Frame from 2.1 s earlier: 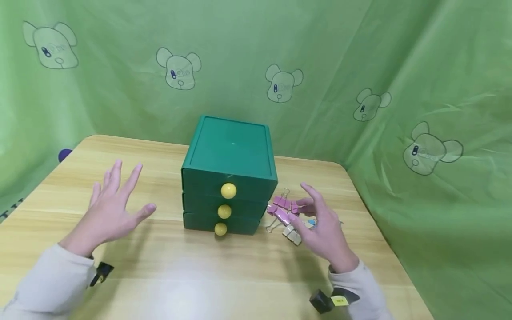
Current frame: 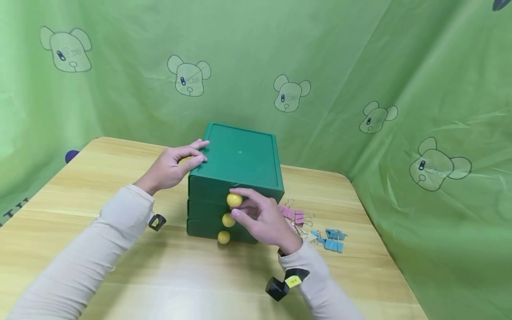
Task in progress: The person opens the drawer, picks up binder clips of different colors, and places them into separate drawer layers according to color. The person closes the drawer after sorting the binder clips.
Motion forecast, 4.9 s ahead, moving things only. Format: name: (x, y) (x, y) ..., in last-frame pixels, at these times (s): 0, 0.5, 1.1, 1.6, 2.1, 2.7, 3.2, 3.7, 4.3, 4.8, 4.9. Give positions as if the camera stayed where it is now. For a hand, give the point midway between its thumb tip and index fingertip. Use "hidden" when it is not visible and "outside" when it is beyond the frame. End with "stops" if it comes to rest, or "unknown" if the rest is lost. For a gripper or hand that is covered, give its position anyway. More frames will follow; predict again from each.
right hand: (243, 202) (245, 198) (249, 190) (248, 191) (248, 193) (247, 199) (247, 204) (247, 211) (247, 218) (247, 224) (247, 224)

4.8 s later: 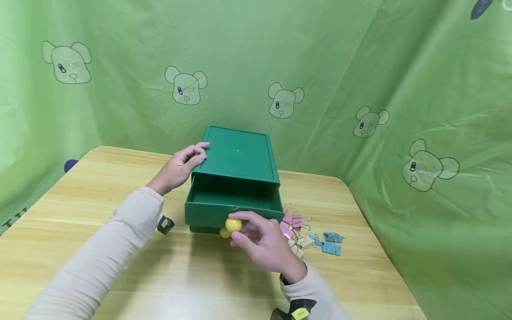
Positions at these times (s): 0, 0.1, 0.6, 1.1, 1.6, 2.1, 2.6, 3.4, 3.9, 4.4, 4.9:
right hand: (243, 226) (243, 226) (243, 228) (243, 228) (254, 226) (285, 224) (305, 210) (297, 211) (292, 216) (291, 226) (292, 231)

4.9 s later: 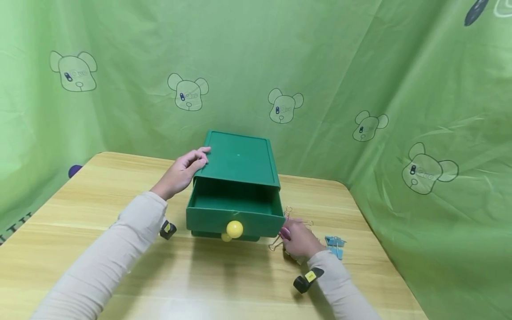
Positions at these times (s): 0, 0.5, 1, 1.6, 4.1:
large pink binder clip: (286, 234) (285, 234) (285, 234) (287, 233) (300, 213)
right hand: (293, 234) (292, 232) (292, 231) (293, 230) (307, 212)

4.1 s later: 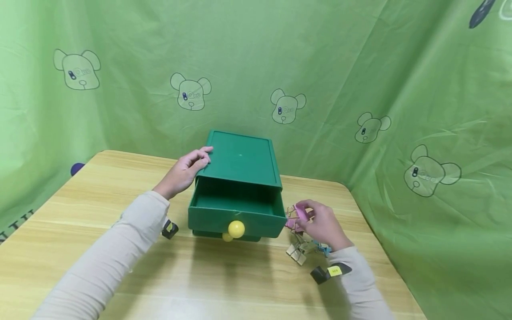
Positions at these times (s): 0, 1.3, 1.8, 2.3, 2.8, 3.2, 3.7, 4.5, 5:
large pink binder clip: (302, 213) (312, 199) (314, 195) (315, 192) (307, 191) (299, 189) (289, 188) (273, 190) (265, 193)
right hand: (309, 213) (320, 199) (322, 194) (323, 192) (315, 191) (307, 190) (297, 189) (282, 193) (276, 197)

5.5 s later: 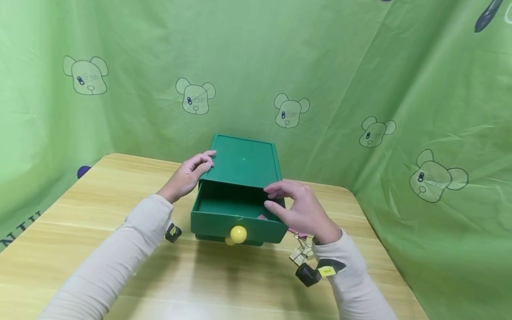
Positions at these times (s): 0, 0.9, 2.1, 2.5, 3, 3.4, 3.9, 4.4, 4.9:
right hand: (278, 197) (290, 194) (303, 194) (307, 201) (311, 208) (314, 216) (313, 227) stops

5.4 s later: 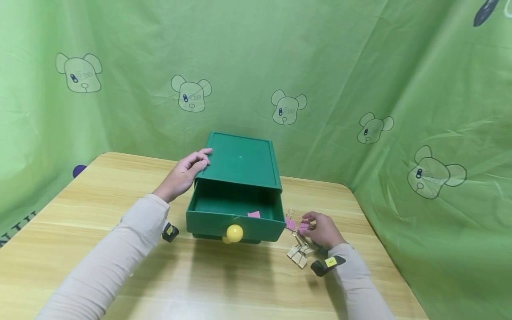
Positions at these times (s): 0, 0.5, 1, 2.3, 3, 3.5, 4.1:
small pink binder clip: (303, 228) (303, 224) (302, 222) (299, 217) (296, 214) (295, 212) (295, 207)
right hand: (313, 224) (312, 220) (312, 218) (309, 214) (306, 210) (306, 208) (305, 204)

